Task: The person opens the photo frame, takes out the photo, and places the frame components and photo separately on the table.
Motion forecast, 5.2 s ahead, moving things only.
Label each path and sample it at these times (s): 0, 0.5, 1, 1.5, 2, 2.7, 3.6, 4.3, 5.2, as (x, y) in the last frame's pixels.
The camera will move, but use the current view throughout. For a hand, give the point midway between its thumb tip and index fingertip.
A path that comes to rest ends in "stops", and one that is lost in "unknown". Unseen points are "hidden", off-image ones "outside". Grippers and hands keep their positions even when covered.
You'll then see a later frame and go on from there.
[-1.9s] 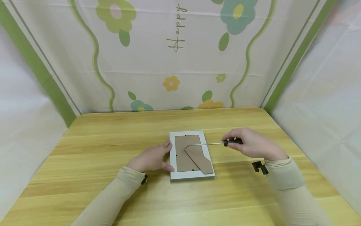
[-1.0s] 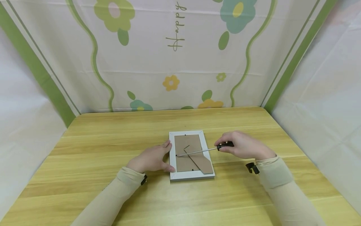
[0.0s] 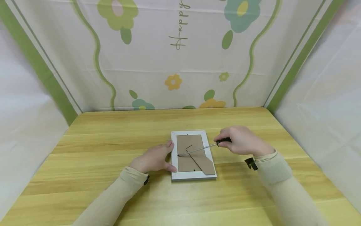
screwdriver with black and yellow handle: (206, 147) (199, 141) (189, 141) (191, 141) (210, 142) (207, 148) (191, 140) (179, 140) (180, 140)
right hand: (217, 145) (210, 137) (201, 134) (203, 136) (219, 140) (217, 146) (204, 132) (181, 127) (182, 127)

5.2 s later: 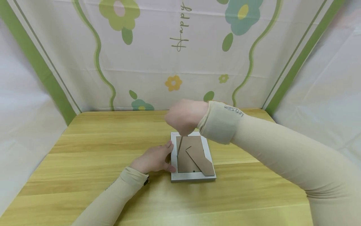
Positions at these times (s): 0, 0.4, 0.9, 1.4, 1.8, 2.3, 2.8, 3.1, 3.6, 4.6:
screwdriver with black and yellow handle: (181, 141) (194, 134) (201, 144) (199, 144) (191, 142) (182, 142) stops
right hand: (183, 128) (207, 130) (215, 143) (213, 141) (203, 136) (188, 128) (181, 128) (179, 128) (176, 128) (180, 127)

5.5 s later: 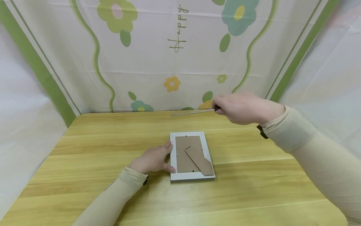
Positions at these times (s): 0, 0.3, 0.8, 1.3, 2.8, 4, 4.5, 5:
white photo frame: (192, 156) (192, 156) (192, 156) (192, 156) (192, 156) (192, 156) (190, 151) (188, 146)
screwdriver with black and yellow handle: (204, 111) (219, 120) (232, 133) (234, 139) (239, 150) hidden hidden hidden
left hand: (173, 160) (174, 159) (174, 159) (173, 159) (174, 159) (174, 172) (172, 165) (165, 144)
right hand: (217, 111) (233, 125) (243, 139) (244, 146) (237, 150) (198, 134) (205, 136) (213, 140)

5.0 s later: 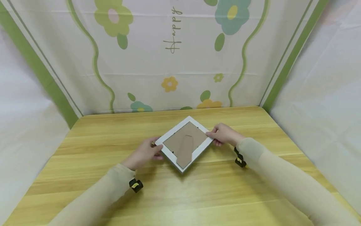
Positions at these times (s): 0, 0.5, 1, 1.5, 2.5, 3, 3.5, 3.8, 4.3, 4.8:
white photo frame: (185, 144) (186, 149) (189, 155) (190, 158) stops
screwdriver with black and yellow handle: hidden (234, 145) (234, 145) (234, 145) (234, 145) (235, 147) (229, 129) (214, 135) (201, 146) (198, 150)
left hand: (162, 143) (163, 139) (165, 145) (165, 151) (161, 151) (165, 150) stops
right hand: (210, 138) (213, 158) (214, 162) (214, 164) (238, 145) (237, 152) (239, 135) (225, 140) (214, 147) (211, 150)

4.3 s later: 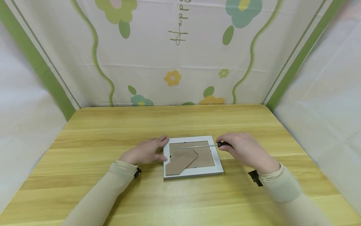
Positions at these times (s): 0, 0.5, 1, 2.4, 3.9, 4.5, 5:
screwdriver with black and yellow handle: (208, 146) (204, 149) (202, 151) (185, 142) (168, 152) (183, 133) (194, 142)
right hand: (219, 147) (216, 150) (214, 152) (201, 136) (164, 132) (197, 130) (211, 143)

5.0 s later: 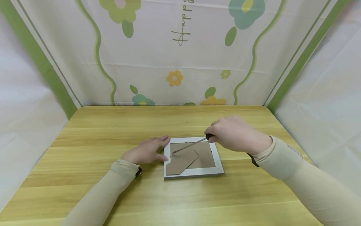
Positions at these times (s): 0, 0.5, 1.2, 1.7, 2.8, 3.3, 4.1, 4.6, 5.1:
screwdriver with black and yellow handle: (196, 143) (195, 147) (186, 143) (170, 154) (171, 148) (182, 124) (226, 130) (231, 130) (233, 132)
right hand: (213, 143) (213, 147) (204, 136) (169, 136) (166, 131) (193, 116) (238, 133) (242, 133) (242, 137)

